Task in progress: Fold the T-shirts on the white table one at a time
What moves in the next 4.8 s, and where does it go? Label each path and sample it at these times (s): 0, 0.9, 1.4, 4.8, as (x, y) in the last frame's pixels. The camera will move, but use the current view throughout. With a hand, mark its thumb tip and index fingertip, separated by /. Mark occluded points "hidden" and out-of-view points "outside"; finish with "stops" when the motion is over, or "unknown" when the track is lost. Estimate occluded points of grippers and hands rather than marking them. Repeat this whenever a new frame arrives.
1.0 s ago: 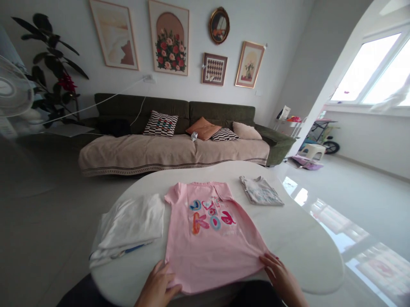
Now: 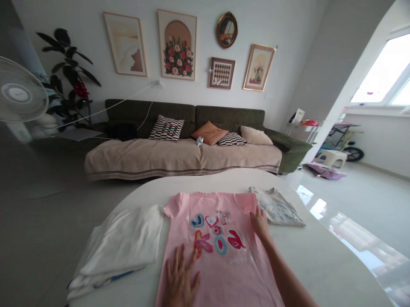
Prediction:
pink T-shirt with colorful print: (215, 240) (215, 235) (215, 235) (225, 243)
left hand: (194, 274)/(194, 253) (197, 269)/(198, 247) outside/(200, 280) (189, 208)/(190, 201)
right hand: (252, 214)/(255, 206) (224, 264)/(229, 243) (230, 300)/(234, 273) (224, 259)/(226, 268)

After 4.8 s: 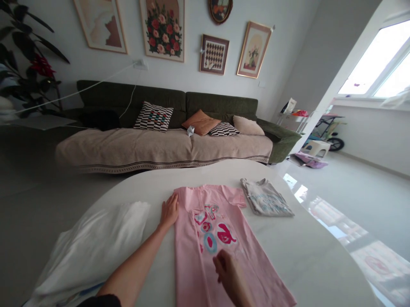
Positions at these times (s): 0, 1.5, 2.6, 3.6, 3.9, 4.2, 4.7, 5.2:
pink T-shirt with colorful print: (214, 239) (213, 237) (215, 245) (210, 239) (206, 241) (200, 240) stops
left hand: (176, 204)/(178, 196) (181, 204)/(178, 195) (185, 218)/(185, 207) (189, 250)/(192, 232) stops
right hand: (213, 258)/(214, 268) (203, 203)/(201, 200) outside/(174, 306) (239, 201)/(238, 203) (223, 198)/(223, 193) (203, 206)/(199, 201) (191, 208)/(192, 209) (197, 206)/(200, 197)

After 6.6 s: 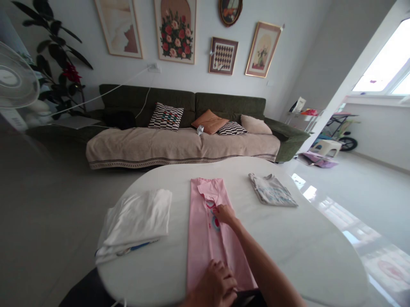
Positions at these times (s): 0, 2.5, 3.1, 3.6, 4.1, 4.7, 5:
pink T-shirt with colorful print: (213, 229) (211, 229) (211, 227) (213, 242) (210, 227) stops
right hand: (216, 209)/(218, 211) (211, 215)/(210, 204) (251, 296)/(232, 264) (260, 289)/(250, 292) (225, 207)/(224, 207) (234, 214)/(232, 216) (237, 246)/(238, 237)

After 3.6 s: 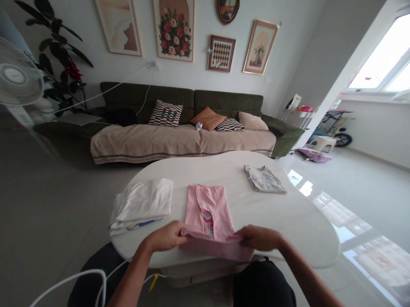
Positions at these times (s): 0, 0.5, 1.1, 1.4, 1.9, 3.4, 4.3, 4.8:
pink T-shirt with colorful print: (209, 220) (208, 212) (210, 212) (210, 212) (208, 217) (208, 217) (205, 215) (212, 204)
left hand: (190, 240)/(189, 246) (195, 189)/(195, 190) (213, 199)/(216, 192) (213, 198)/(215, 192) (213, 198)/(215, 191) (197, 238)/(194, 218) (190, 245)/(198, 237) (242, 253)/(246, 261)
right hand: (245, 245)/(237, 248) (220, 191)/(220, 192) (228, 197)/(227, 199) (229, 221)/(231, 216) (216, 197)/(220, 189) (233, 268)/(223, 240) (235, 212)/(226, 210) (193, 217)/(182, 216)

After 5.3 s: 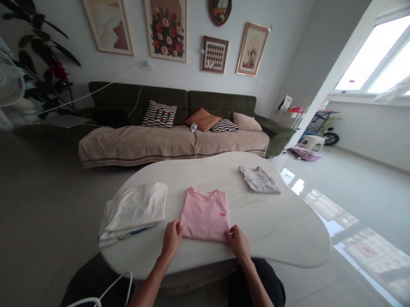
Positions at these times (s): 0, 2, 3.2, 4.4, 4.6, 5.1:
pink T-shirt with colorful print: (205, 214) (259, 180) stops
white T-shirt with pink print: (137, 206) (137, 206) (138, 207) (190, 233) (193, 235) (190, 238)
left hand: (180, 226)/(181, 223) (249, 184)/(243, 178) (161, 217)/(157, 206) (206, 262)/(210, 251) (175, 221)/(177, 212) (176, 220)/(184, 212)
right hand: (230, 232)/(230, 234) (276, 185)/(275, 183) (210, 239)/(212, 226) (218, 231)/(215, 225) (213, 218)/(209, 210) (202, 241)/(197, 241)

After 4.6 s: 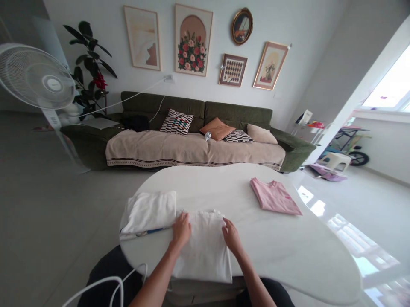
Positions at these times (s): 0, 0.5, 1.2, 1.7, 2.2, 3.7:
white T-shirt with pink print: (203, 244) (202, 246) (225, 223) (226, 208) (225, 227) (222, 211)
left hand: (189, 226)/(191, 217) (190, 225)/(198, 219) (198, 180)/(199, 181) (191, 229)/(197, 222) (210, 231)/(214, 227) (213, 235)/(216, 220)
right hand: (226, 229)/(222, 220) (217, 250)/(211, 249) (271, 178)/(273, 170) (268, 239)/(262, 232) (254, 235)/(254, 241) (187, 194)/(184, 188)

